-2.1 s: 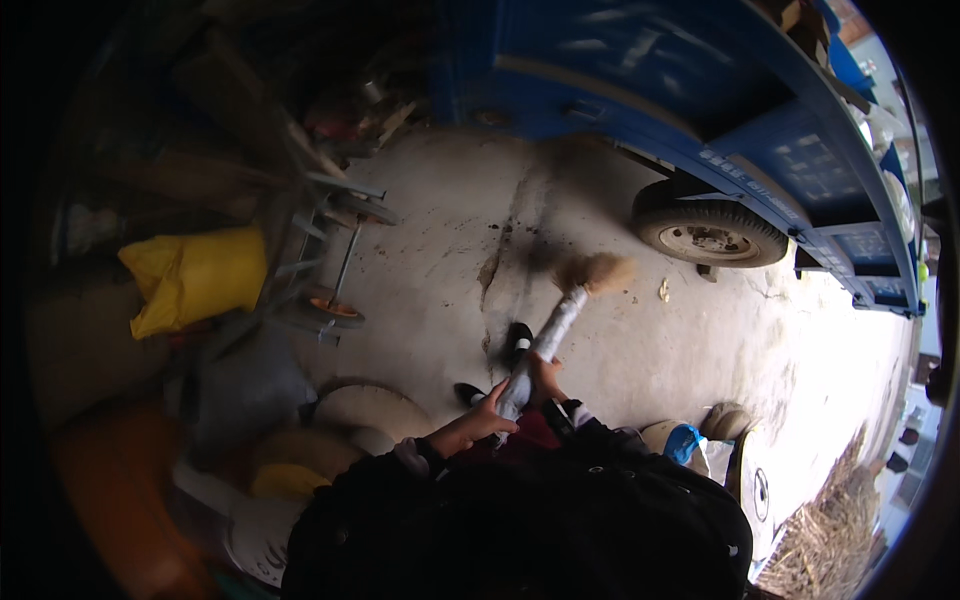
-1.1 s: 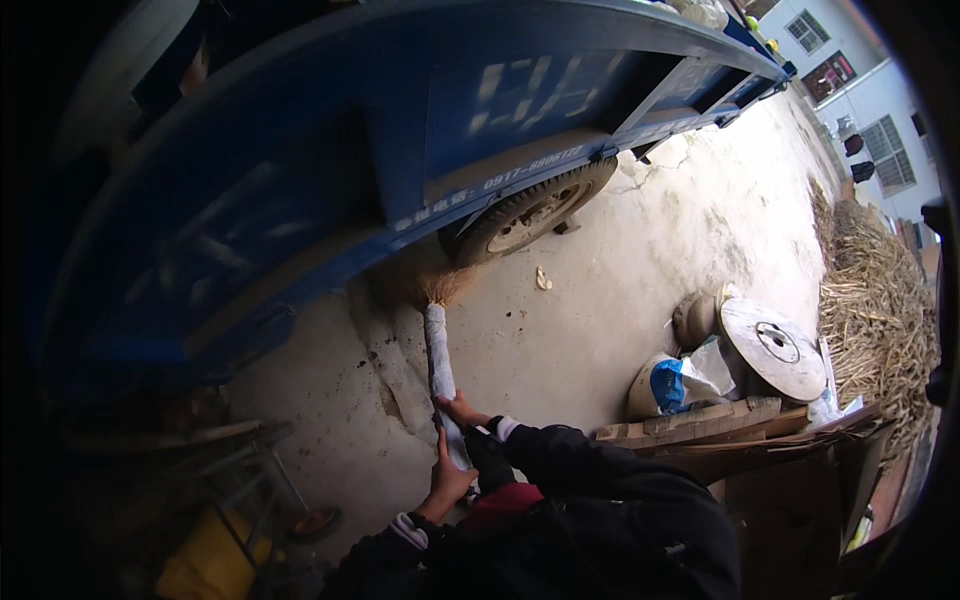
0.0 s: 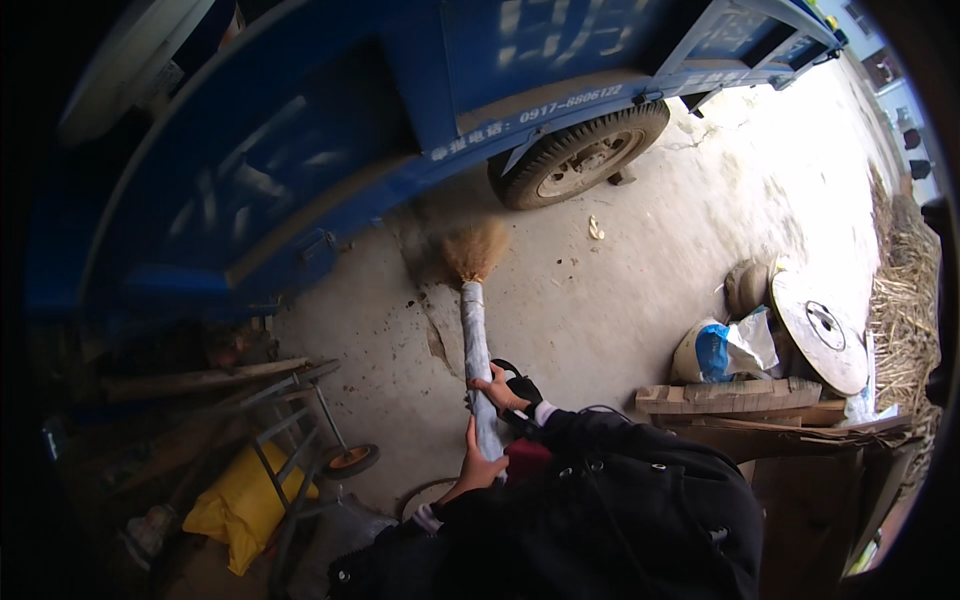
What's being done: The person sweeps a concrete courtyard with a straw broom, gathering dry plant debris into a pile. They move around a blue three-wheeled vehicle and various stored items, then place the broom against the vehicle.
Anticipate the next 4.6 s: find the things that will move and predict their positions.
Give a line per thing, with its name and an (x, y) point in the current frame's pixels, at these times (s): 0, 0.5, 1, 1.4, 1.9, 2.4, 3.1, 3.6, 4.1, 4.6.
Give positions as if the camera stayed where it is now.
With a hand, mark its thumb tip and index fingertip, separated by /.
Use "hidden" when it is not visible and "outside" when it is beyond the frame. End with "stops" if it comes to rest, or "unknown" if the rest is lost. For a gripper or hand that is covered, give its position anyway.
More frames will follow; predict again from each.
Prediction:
straw broom with white-wrapped handle: (474, 327) (556, 345) (657, 325) (671, 280) (728, 271) (696, 332) (628, 362) (626, 378) (711, 296) (692, 263)
left hand: (507, 458)/(474, 417) (566, 467)/(546, 429) (699, 403)/(674, 383) (738, 357)/(704, 340) (773, 349)/(740, 328) (764, 359)/(766, 364) (724, 391)/(719, 390) (696, 471)/(666, 454) (759, 356)/(742, 352) (760, 311)/(749, 312)
right hand: (469, 381)/(480, 365) (541, 374)/(560, 358) (644, 351)/(647, 343) (658, 311)/(660, 295) (711, 300)/(712, 291) (679, 364)/(677, 351) (624, 395)/(614, 371) (608, 435)/(613, 407) (693, 325)/(700, 313) (687, 289)/(682, 279)

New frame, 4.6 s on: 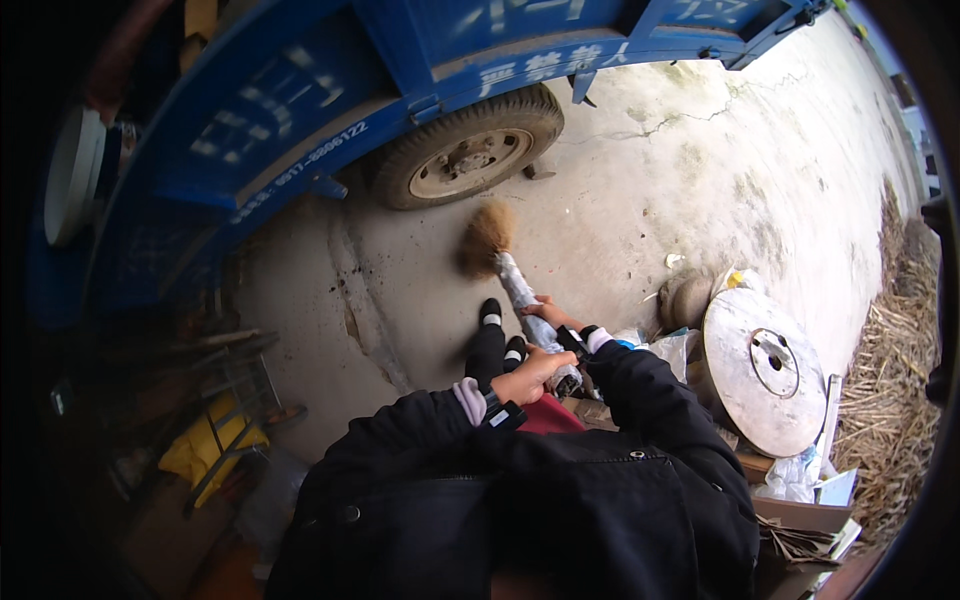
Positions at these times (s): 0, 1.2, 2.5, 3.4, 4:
straw broom with white-wrapped handle: (516, 286) (694, 233) (682, 243) (735, 200) (776, 204)
left hand: (575, 358)/(569, 354) (681, 203)/(670, 216) (682, 191)/(670, 202) (754, 182)/(746, 189) (793, 185)/(783, 190)
right hand: (521, 312)/(534, 297) (656, 226)/(654, 251) (633, 222)/(629, 247) (703, 191)/(690, 206) (750, 192)/(739, 206)

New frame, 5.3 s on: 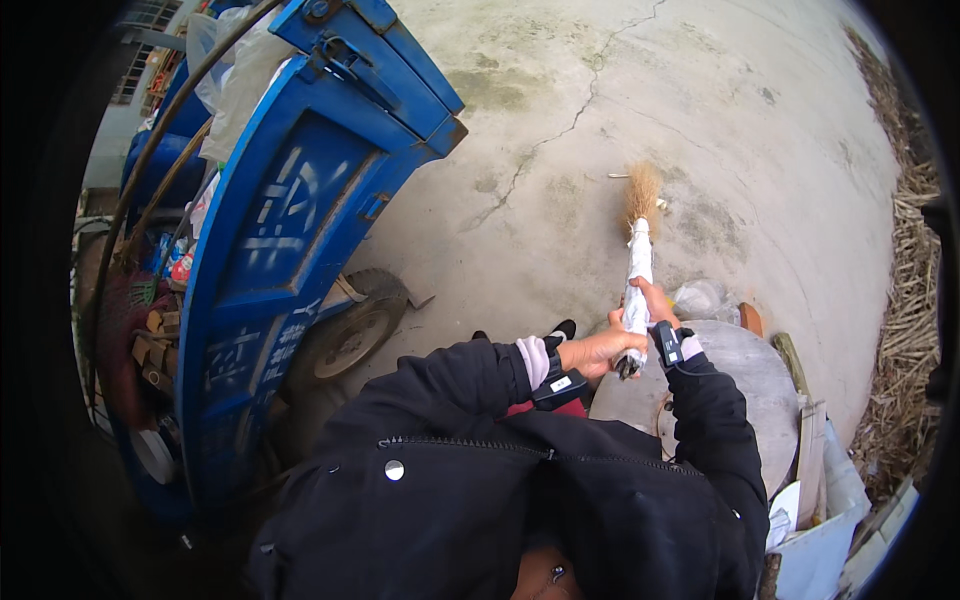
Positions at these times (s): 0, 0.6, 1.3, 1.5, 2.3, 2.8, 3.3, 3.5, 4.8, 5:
straw broom with white-wrapped handle: (641, 259) (625, 215) (656, 137) (708, 115) (730, 59) (741, 110) (742, 137) (790, 122) (815, 93) (782, 80)
left hand: (647, 346)/(635, 314) (646, 290)/(644, 281) (686, 194)/(674, 191) (711, 150)/(694, 142) (716, 62)/(704, 67) (733, 38)/(729, 62) (750, 87)/(746, 103) (778, 69)/(779, 84) (785, 25)/(794, 47) (785, 28)/(781, 46)
right hand: (633, 278)/(626, 287) (625, 243)/(617, 255) (653, 172)/(643, 186) (694, 144)/(686, 153) (722, 76)/(710, 85) (717, 125)/(703, 125) (719, 131)/(712, 130) (766, 109)/(753, 125) (788, 72)/(782, 91) (762, 74)/(748, 87)

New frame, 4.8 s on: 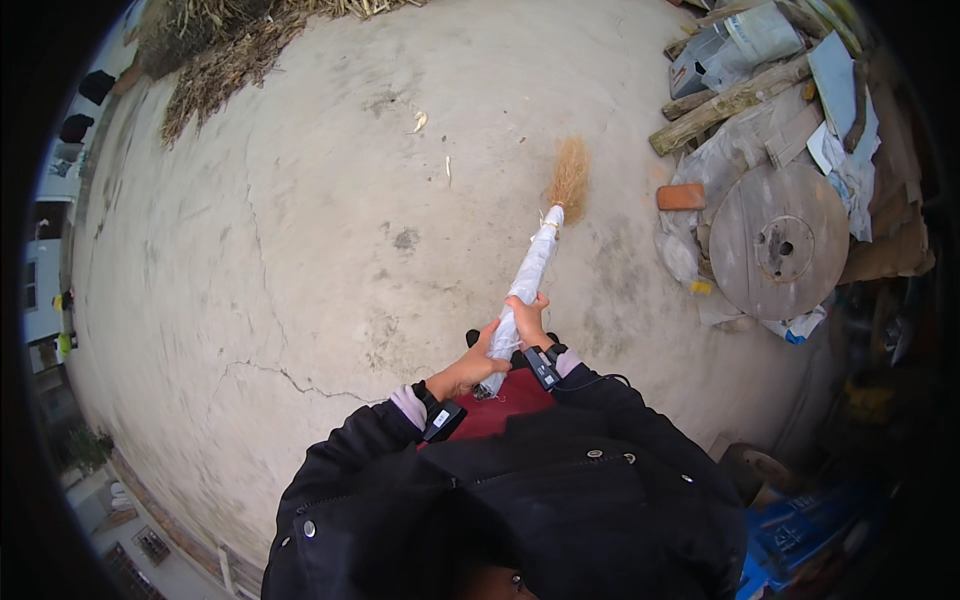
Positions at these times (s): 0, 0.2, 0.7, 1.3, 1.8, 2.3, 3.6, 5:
straw broom with white-wrapped handle: (537, 258) (565, 322) (409, 172) (498, 245) (342, 135) (394, 79) (384, 30) (327, 19)
left hand: (508, 366)/(500, 322) (521, 368)/(530, 349) (403, 233)/(390, 213) (438, 250)/(455, 254) (293, 145)/(305, 145) (343, 116)/(355, 106) (375, 29)/(369, 40) (282, 26)/(298, 28)
right hand: (509, 299)/(531, 294) (535, 331)/(556, 339) (397, 205)/(413, 208) (485, 265)/(490, 280) (331, 161)/(334, 171) (382, 112)/(404, 120) (383, 57)/(402, 60) (329, 40)/(350, 44)

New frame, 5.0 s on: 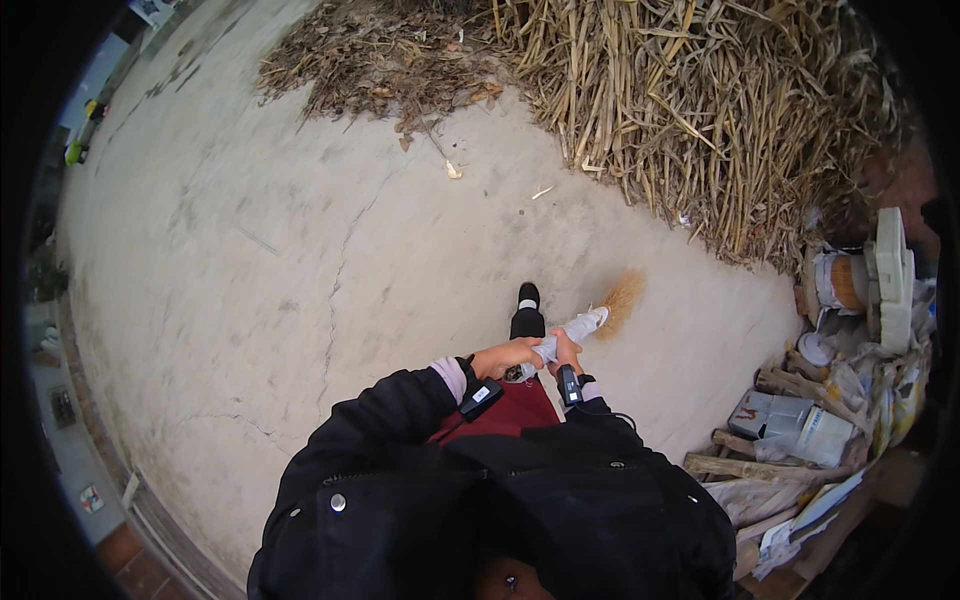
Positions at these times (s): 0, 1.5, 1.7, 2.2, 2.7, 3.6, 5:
straw broom with white-wrapped handle: (579, 328) (527, 187) (523, 293) (545, 330) (525, 137) (371, 175) (271, 103)
left hand: (541, 366)/(547, 343) (578, 266)/(539, 244) (615, 346)/(568, 342) (626, 301)/(596, 315) (605, 177)/(555, 177) (444, 157)/(409, 187) (288, 81)/(281, 106)
right hand: (554, 329)/(567, 339) (523, 226)/(533, 219) (539, 326)/(541, 312) (573, 331)/(577, 331) (538, 177)/(545, 172) (404, 197)/(412, 201) (286, 115)/(297, 122)

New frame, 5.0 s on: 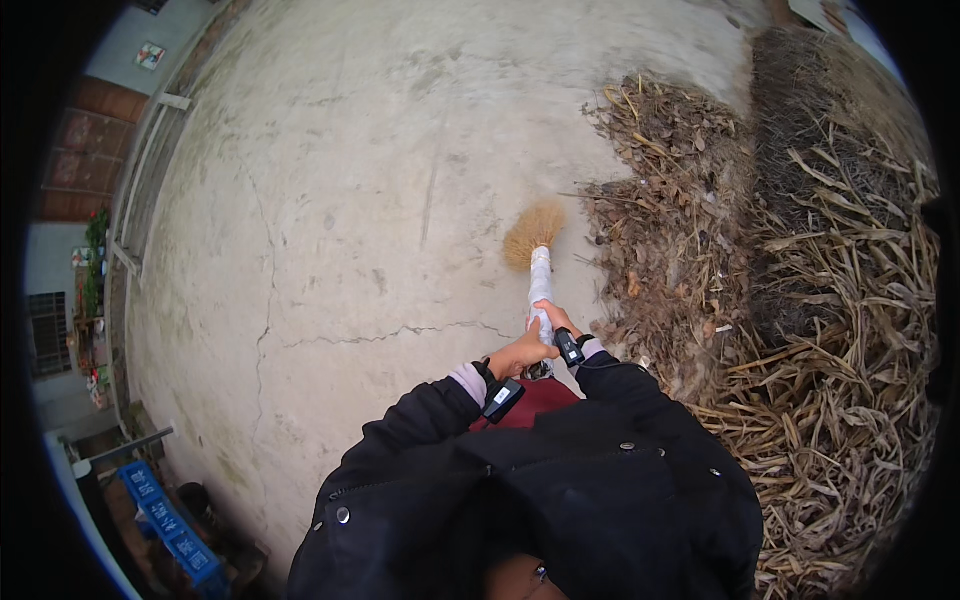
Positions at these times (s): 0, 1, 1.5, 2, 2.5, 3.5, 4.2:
straw broom with white-wrapped handle: (540, 280) (509, 125) (549, 116) (484, 138) (466, 141) (521, 80) (602, 28)
left hand: (553, 355)/(530, 322) (454, 192)/(468, 164) (479, 159)/(500, 136) (463, 180)/(468, 159) (453, 191)/(457, 165) (512, 130)/(504, 101) (522, 50)/(553, 36)
right hand: (532, 304)/(531, 312) (485, 165)/(489, 176) (519, 150)/(525, 162) (466, 172)/(465, 185) (460, 183)/(461, 195) (509, 118)/(513, 131) (633, 114)/(607, 122)

